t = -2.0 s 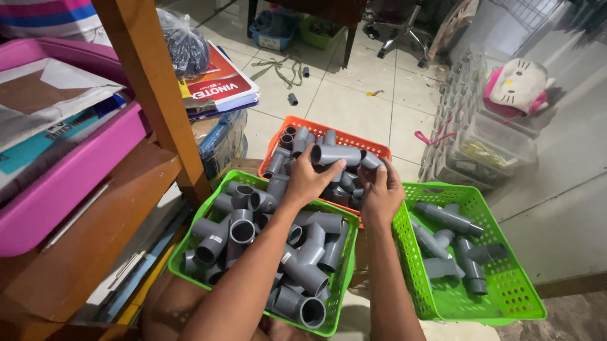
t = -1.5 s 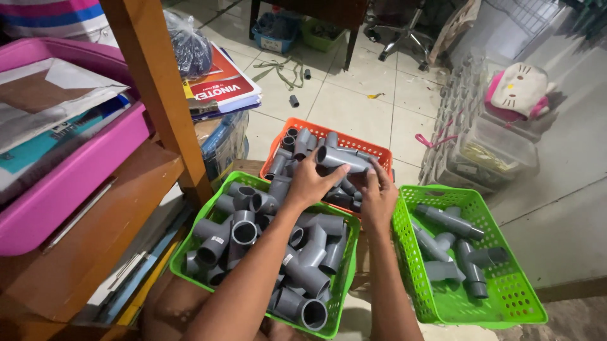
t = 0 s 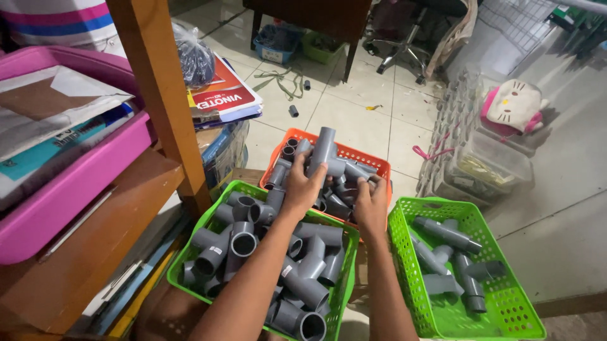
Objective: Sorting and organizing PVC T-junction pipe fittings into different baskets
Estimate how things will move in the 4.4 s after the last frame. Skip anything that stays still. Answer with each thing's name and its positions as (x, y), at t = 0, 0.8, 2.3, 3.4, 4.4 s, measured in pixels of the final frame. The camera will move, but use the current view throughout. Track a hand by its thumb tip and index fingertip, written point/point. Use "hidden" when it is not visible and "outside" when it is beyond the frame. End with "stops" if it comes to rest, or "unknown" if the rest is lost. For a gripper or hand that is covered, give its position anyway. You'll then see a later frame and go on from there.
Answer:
gray PVC T-fitting: (324, 159) (321, 163) (327, 164) (319, 157) (339, 162)
short gray PVC pipe: (327, 135) (316, 140) (312, 147) (293, 147) (333, 141)
short gray PVC pipe: (358, 173) (348, 164) (347, 148) (330, 136) (361, 159)
left hand: (324, 165)/(313, 154) (327, 166)/(311, 155) (337, 165)/(316, 154) (320, 154)/(300, 150) (343, 167)/(328, 164)
right hand: (367, 180)/(371, 176) (320, 196)/(361, 163) (335, 202)/(345, 190) (349, 186)/(351, 168) (334, 192)/(345, 175)

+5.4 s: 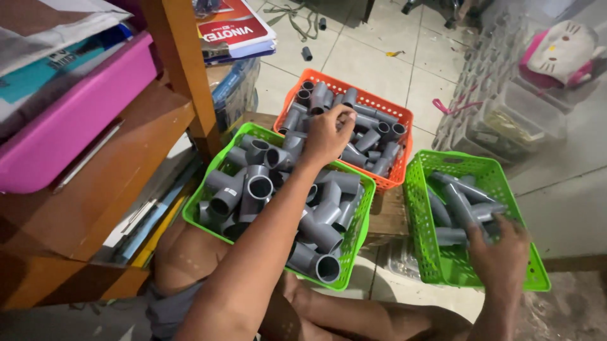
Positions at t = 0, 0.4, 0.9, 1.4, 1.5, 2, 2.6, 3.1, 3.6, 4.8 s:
short gray PVC pipe: (450, 218) (485, 251) stops
gray PVC T-fitting: (315, 262) (313, 262) (336, 258) (374, 122) (367, 112) (351, 107) (340, 112) (340, 112) (360, 130) (357, 140)
short gray PVC pipe: hidden hidden hidden (344, 118) (345, 110) (330, 87) (327, 89) (325, 87) hidden hidden
left hand: (352, 117)/(355, 116) (352, 116)/(354, 117) (352, 113)/(354, 116) (353, 104)/(358, 113) (363, 108)/(351, 103) (359, 101)/(334, 87) (348, 98)/(330, 86) (342, 96)/(334, 87) (369, 122)/(362, 110) (373, 150)/(368, 131)
right hand: (471, 225)/(488, 215) (319, 262)/(330, 222) (347, 277)/(350, 243) (390, 130)/(400, 126) (379, 121)/(394, 118) (369, 132)/(369, 129) (348, 144)/(351, 144) (340, 149)/(346, 135) (398, 123)/(396, 127) (395, 126)/(387, 130)

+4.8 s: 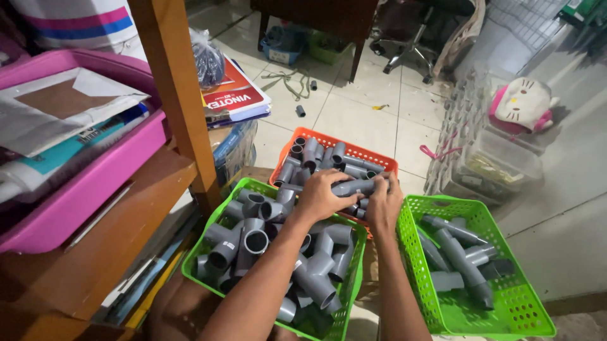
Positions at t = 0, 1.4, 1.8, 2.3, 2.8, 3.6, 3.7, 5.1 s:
gray PVC T-fitting: (345, 189) (324, 161) (323, 164) (329, 164) (328, 164) (326, 163) (324, 162) (349, 172)
short gray PVC pipe: (370, 185) (352, 170) (360, 178) (366, 174) (365, 172) (349, 168) (347, 159) (340, 150)
left hand: (360, 198)/(354, 181) (325, 158)/(311, 137) (324, 156)/(311, 134) (331, 156)/(323, 135) (327, 154)/(318, 136) (325, 156)/(305, 134) (322, 154)/(300, 134) (359, 185)/(335, 143)
right hand: (379, 175)/(372, 178) (338, 195)/(335, 191) (374, 179)/(368, 174) (381, 177)/(376, 171) (379, 176)/(376, 171) (357, 178)/(359, 166) (343, 186)/(358, 161) (359, 184)/(366, 171)

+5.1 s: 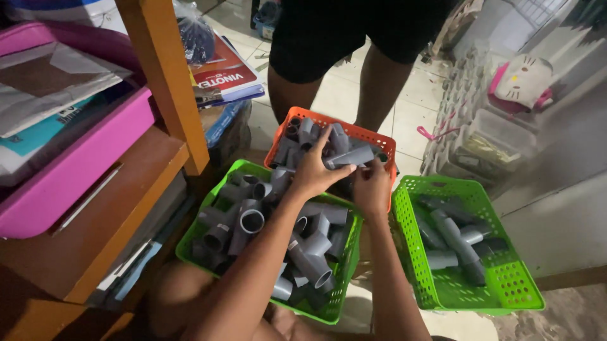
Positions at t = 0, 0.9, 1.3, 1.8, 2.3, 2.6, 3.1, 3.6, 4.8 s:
gray PVC T-fitting: (345, 154) (346, 156) (346, 160) (350, 162) (353, 164) (354, 164) (439, 173) (461, 240) (461, 240)
short gray PVC pipe: hidden hidden hidden hidden hidden hidden (466, 159) (431, 234) (431, 234)
short gray PVC pipe: (337, 132) (339, 130) (343, 134) (344, 135) (347, 136) (347, 135) (422, 157) hidden (445, 219)
left hand: (356, 167)/(331, 124) (353, 170)/(344, 129) (356, 175)/(349, 131) (358, 173)/(351, 132) (362, 175)/(352, 138) (350, 157)/(341, 130) (320, 139)/(325, 130) (322, 140)/(329, 135) (332, 143)/(335, 141)
right hand: (356, 166)/(362, 153) (393, 158)/(389, 159) (396, 159)/(385, 169) (394, 162)/(380, 171) (390, 160)/(374, 168) (372, 155)/(367, 157) (432, 183)/(417, 176) (428, 189)/(416, 173) (380, 151)/(399, 134)

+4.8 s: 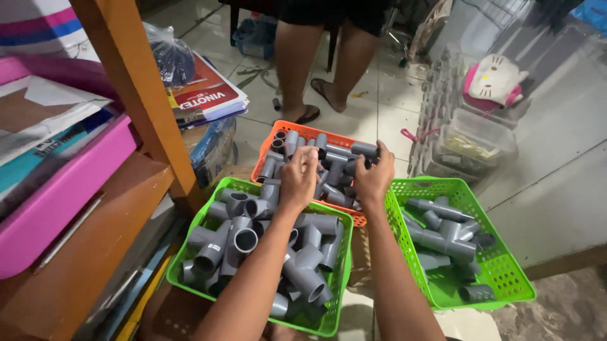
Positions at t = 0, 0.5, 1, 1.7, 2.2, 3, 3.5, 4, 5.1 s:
short gray PVC pipe: (365, 151) (336, 156) (328, 155) (322, 166) (332, 167) (425, 177) (386, 224) (346, 183) (349, 174)
gray PVC T-fitting: (243, 242) (243, 242) (243, 242) (243, 242) (243, 242) (243, 242) (243, 242) (243, 242) (328, 149)
left hand: (313, 154)/(317, 151) (334, 168)/(323, 149) (319, 154)/(311, 148) (330, 156)/(324, 158) (328, 156)/(327, 165) (320, 159)/(321, 161) (320, 162)/(321, 163) (320, 158)/(322, 155) (340, 140)/(322, 140)
right hand: (362, 157)/(379, 140) (338, 166)/(345, 147) (343, 162)/(350, 147) (333, 165)/(335, 152) (320, 176)/(324, 167) (409, 173)/(425, 161) (358, 224)/(376, 199) (330, 179)/(349, 160) (347, 169)/(358, 166)

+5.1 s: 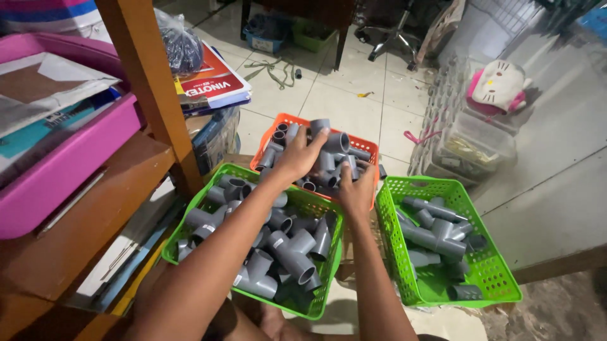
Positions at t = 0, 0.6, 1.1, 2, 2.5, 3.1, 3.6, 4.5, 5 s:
short gray PVC pipe: (349, 168) (353, 157) (348, 157) (310, 121) (301, 137) (299, 137) (300, 139) (334, 135) (311, 132)
gray PVC T-fitting: (327, 138) (325, 154) (328, 157) (316, 146) (312, 162) (307, 164) (306, 167) (326, 156) (317, 150)
left hand: (341, 132)/(323, 132) (333, 168)/(325, 140) (333, 173)/(334, 147) (323, 141)/(307, 123) (317, 148)/(299, 131) (312, 145)/(295, 134) (317, 151)/(304, 136) (316, 151)/(296, 120) (317, 157)/(301, 131)
right hand: (347, 162)/(358, 161) (363, 156)/(365, 153) (361, 155)/(358, 151) (341, 161)/(341, 154) (316, 183)/(319, 177) (346, 155)/(338, 160) (339, 158)/(330, 166) (333, 169)/(339, 148) (333, 171)/(333, 161)

